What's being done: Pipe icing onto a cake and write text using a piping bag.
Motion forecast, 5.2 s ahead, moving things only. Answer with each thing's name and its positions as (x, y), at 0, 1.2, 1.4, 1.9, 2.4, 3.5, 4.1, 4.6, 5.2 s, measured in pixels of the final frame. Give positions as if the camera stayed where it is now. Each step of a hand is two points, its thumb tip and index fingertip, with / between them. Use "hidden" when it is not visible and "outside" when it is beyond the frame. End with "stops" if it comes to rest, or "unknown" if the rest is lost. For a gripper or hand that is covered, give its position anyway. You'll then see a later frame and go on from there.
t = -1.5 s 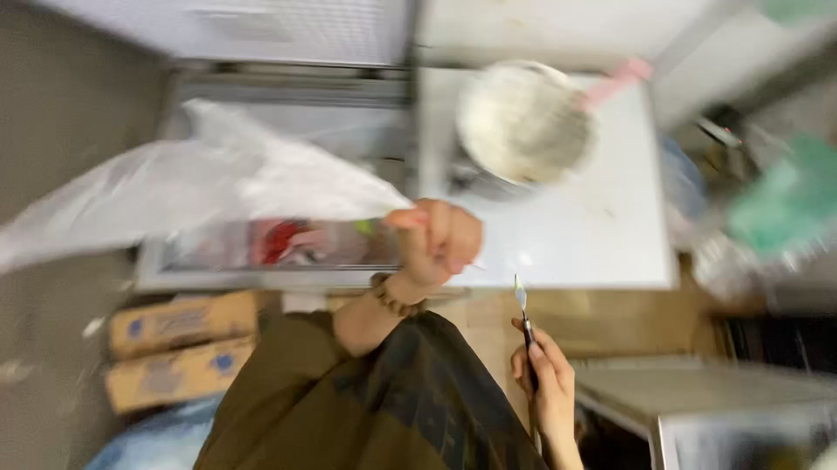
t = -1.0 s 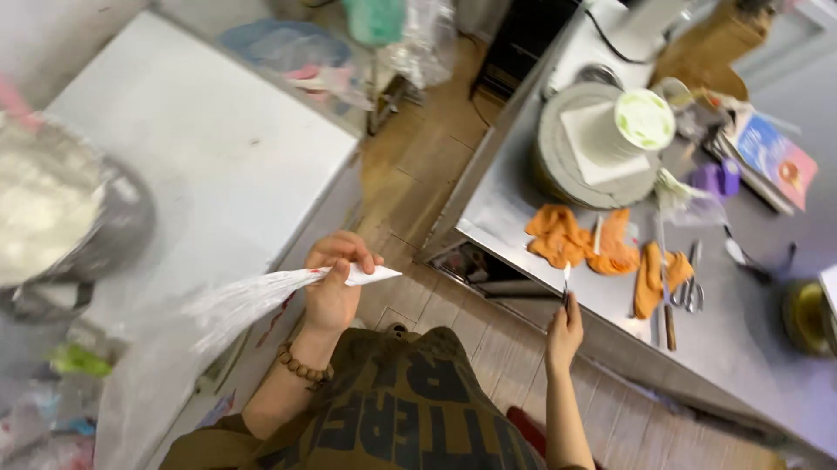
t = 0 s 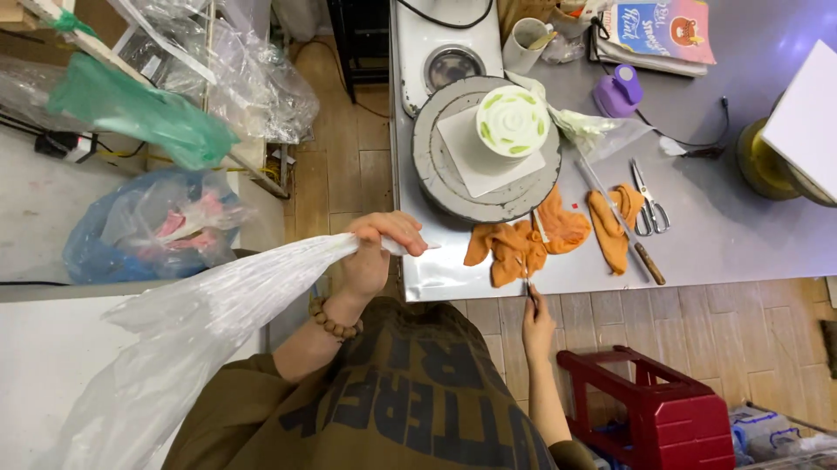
large clear piping bag with white icing: (229, 300) (255, 294) (232, 346) (209, 379) (213, 385) (242, 402) (317, 323) (312, 325) (300, 303)
small palette knife with dark handle: (530, 289) (519, 284) (497, 270) (471, 272) (471, 269) (496, 257) (544, 159) (517, 163) (539, 150)
round gray cake turntable: (485, 150) (485, 150) (485, 150) (485, 150) (485, 150) (485, 150) (453, 169) stops
white and green cake on a square board: (506, 128) (506, 128) (506, 128) (506, 128) (506, 128) (506, 128) (471, 151) (473, 155) (473, 158)
left hand: (362, 234)/(405, 244) (374, 216)/(410, 246) (356, 232)/(402, 258) (337, 249)/(385, 268) (347, 254)/(391, 271) (348, 258)/(384, 253) (413, 243)/(421, 228) (399, 233)/(406, 219) (382, 205)/(393, 194)
right hand: (530, 300)/(533, 285) (532, 296)/(516, 285) (516, 288)/(490, 260) (492, 289)/(470, 259) (492, 287)/(471, 258) (516, 273)/(496, 256) (559, 163)/(559, 150) (530, 166)/(527, 155) (556, 154)/(555, 142)

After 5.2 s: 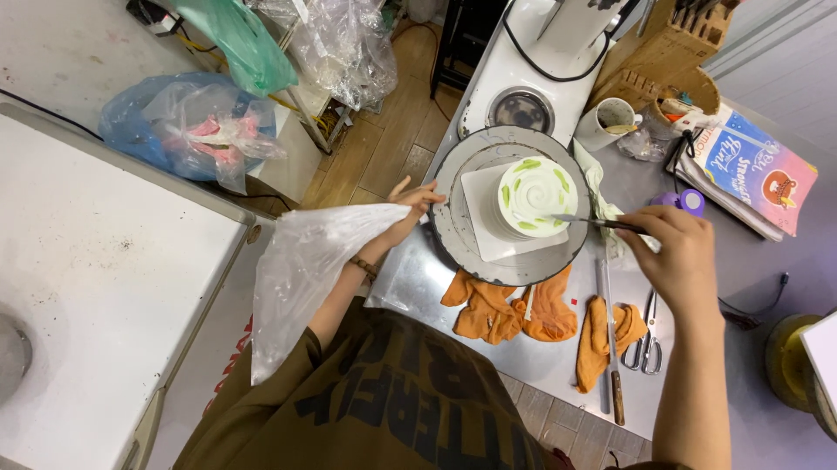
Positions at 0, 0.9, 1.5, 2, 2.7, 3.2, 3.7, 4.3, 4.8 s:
large clear piping bag with white icing: (311, 258) (228, 274) (232, 292) (346, 210) (358, 283) (268, 210) (242, 269) (246, 283) (284, 262)
small palette knife with dark handle: (602, 222) (507, 287) (506, 285) (577, 241) (561, 242) (598, 278) (512, 295) (514, 293) (602, 252)
left hand: (425, 203)/(441, 197) (387, 200)/(411, 251) (389, 206)/(413, 255) (428, 203)/(440, 196) (422, 203)/(434, 206) (411, 174)/(434, 196) (391, 206)/(424, 238) (402, 211)/(427, 240) (427, 230)/(455, 234)
right hand: (617, 234)/(623, 223) (532, 293)/(516, 284) (534, 293)/(519, 284) (587, 257)/(592, 241) (567, 252)/(570, 239) (598, 288)/(597, 270) (539, 307)/(519, 298) (545, 306)/(523, 295) (608, 265)/(609, 246)

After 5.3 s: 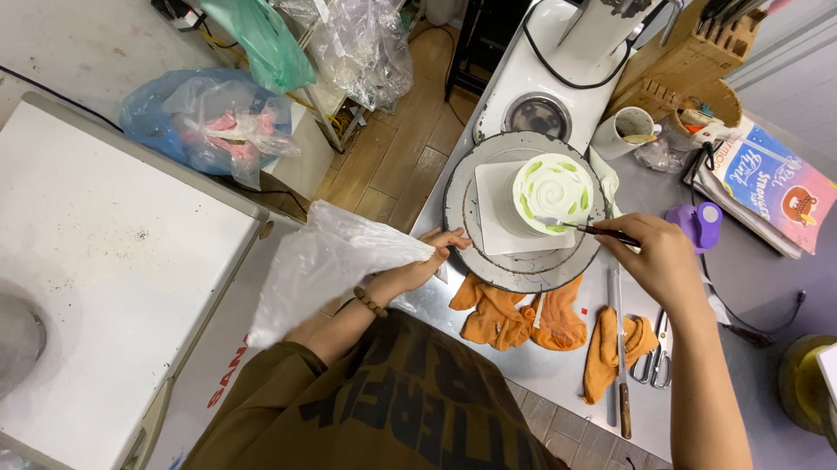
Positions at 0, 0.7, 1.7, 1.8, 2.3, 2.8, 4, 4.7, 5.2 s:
large clear piping bag with white icing: (327, 258) (285, 216) (251, 278) (252, 276) (261, 261) (332, 232) (335, 258) (333, 266) (321, 267)
small palette knife with dark handle: (592, 231) (630, 222) (528, 285) (528, 284) (539, 281) (613, 238) (594, 235) (637, 237) (596, 236)
left hand: (447, 251)/(465, 246) (424, 205)/(453, 219) (405, 210)/(432, 242) (406, 209)/(431, 240) (402, 195)/(433, 228) (440, 228)/(449, 243) (431, 216)/(443, 236) (430, 217)/(442, 235) (426, 218)/(438, 231)
right hand: (602, 239)/(601, 226) (645, 233)/(645, 217) (557, 294)/(535, 284) (558, 293)/(536, 282) (567, 292)/(547, 280) (628, 250)/(631, 233) (609, 245)/(611, 232) (653, 247)/(657, 231) (609, 245)/(610, 231)

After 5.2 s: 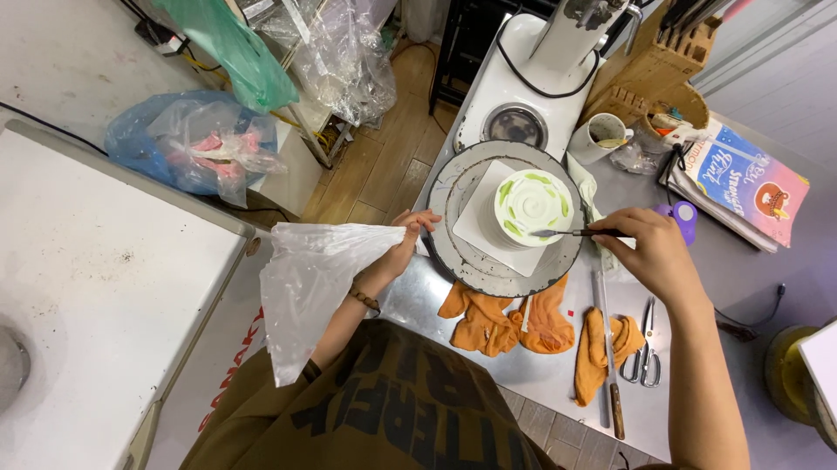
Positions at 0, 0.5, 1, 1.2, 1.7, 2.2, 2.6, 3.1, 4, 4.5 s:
large clear piping bag with white icing: (314, 274) (311, 278) (333, 328) (330, 317) (302, 245) (301, 251) (325, 258) (351, 279) (325, 270) (324, 289)
small palette knife with dark handle: (582, 232) (587, 231) (665, 228) (650, 263) (612, 309) (610, 296) (598, 294) (646, 247) (519, 360) (514, 385)
left hand: (416, 222)/(429, 235) (414, 223)/(428, 235) (423, 247)/(434, 250) (431, 261)/(447, 282) (427, 228)/(446, 247) (425, 228)/(438, 244) (437, 240)/(448, 259) (436, 219)/(447, 231) (428, 225)/(437, 242) (424, 225)/(430, 241)
right hand: (596, 240)/(595, 227) (601, 239)/(603, 227) (690, 246)/(682, 234) (656, 280)/(649, 275) (618, 315)/(598, 317) (611, 307)/(606, 306) (596, 304)/(598, 304) (648, 261)/(659, 252) (512, 373)/(518, 370) (515, 392)/(522, 393)

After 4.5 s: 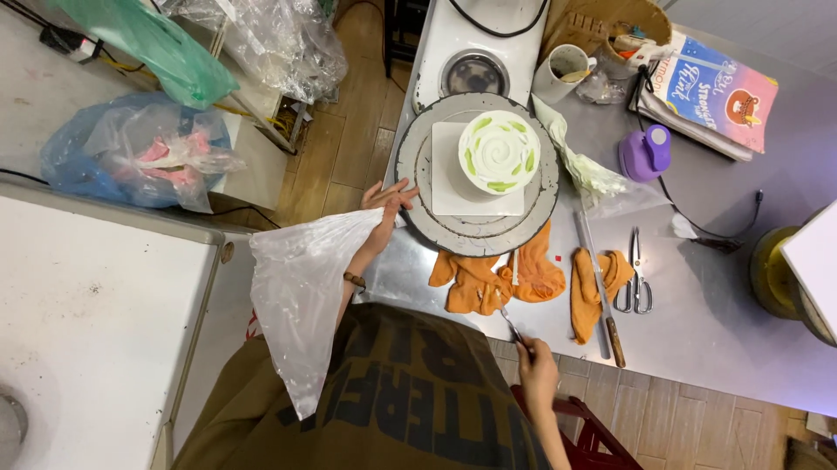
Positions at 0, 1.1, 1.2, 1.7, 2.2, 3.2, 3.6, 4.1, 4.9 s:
large clear piping bag with white icing: (307, 281) (298, 249) (298, 254) (301, 261) (302, 265) (321, 280) (322, 282) (360, 296) (322, 257)
small palette knife with dark handle: (518, 337) (550, 191) (549, 190) (567, 189) (548, 182) (510, 311) (486, 333) (588, 211) (570, 190)
round gray cake turntable: (476, 174) (474, 175) (473, 173) (473, 171) (473, 170) (480, 163) (477, 165) (481, 185) (489, 193)
white and green cake on a square board: (496, 155) (497, 158) (497, 158) (497, 155) (497, 154) (503, 145) (498, 146) (504, 168) (516, 178)
left hand: (397, 195)/(408, 210) (403, 196)/(416, 217) (403, 197)/(415, 217) (400, 196)/(415, 216) (401, 193)/(416, 215) (412, 203)/(420, 221) (429, 232)/(437, 248) (436, 234)/(438, 255) (419, 216)/(429, 241)
right hand: (520, 343)/(527, 342) (565, 196)/(565, 185) (564, 195)/(564, 184) (585, 192)/(587, 182) (565, 187)/(565, 174) (507, 326)/(506, 306) (488, 349)/(489, 341) (610, 223)/(612, 213) (588, 198)/(583, 187)

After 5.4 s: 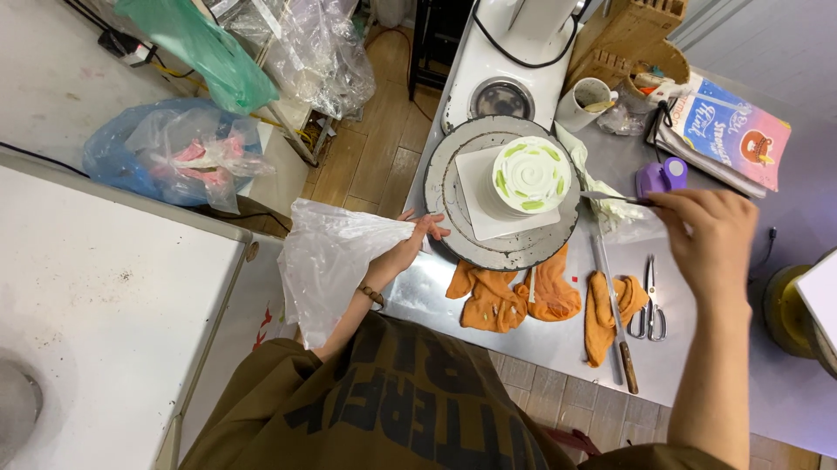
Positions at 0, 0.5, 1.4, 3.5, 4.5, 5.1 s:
large clear piping bag with white icing: (331, 255) (314, 250) (325, 247) hidden hidden hidden
small palette knife with dark handle: (633, 200) (494, 329) (420, 322) (550, 287) stops
round gray cake turntable: (502, 193) (502, 182) (480, 213) (480, 213) (462, 209) (449, 216)
white and green cake on a square board: (527, 178) (526, 165) (497, 190) (497, 190) (480, 194) (463, 206)
small piping bag with dark icing: (711, 255) (711, 255) hidden (695, 275) hidden (513, 362)
left hand: (428, 218)/(436, 243) (442, 233)/(449, 258) (327, 297)/(333, 302) (282, 414)/(252, 402) (403, 225)/(398, 218) (427, 258)/(429, 255)
right hand: (655, 209)/(657, 204) (497, 345)/(497, 328) (419, 322)/(413, 307) (651, 275)/(663, 267) (793, 337)/(775, 336) (665, 396)/(651, 376)

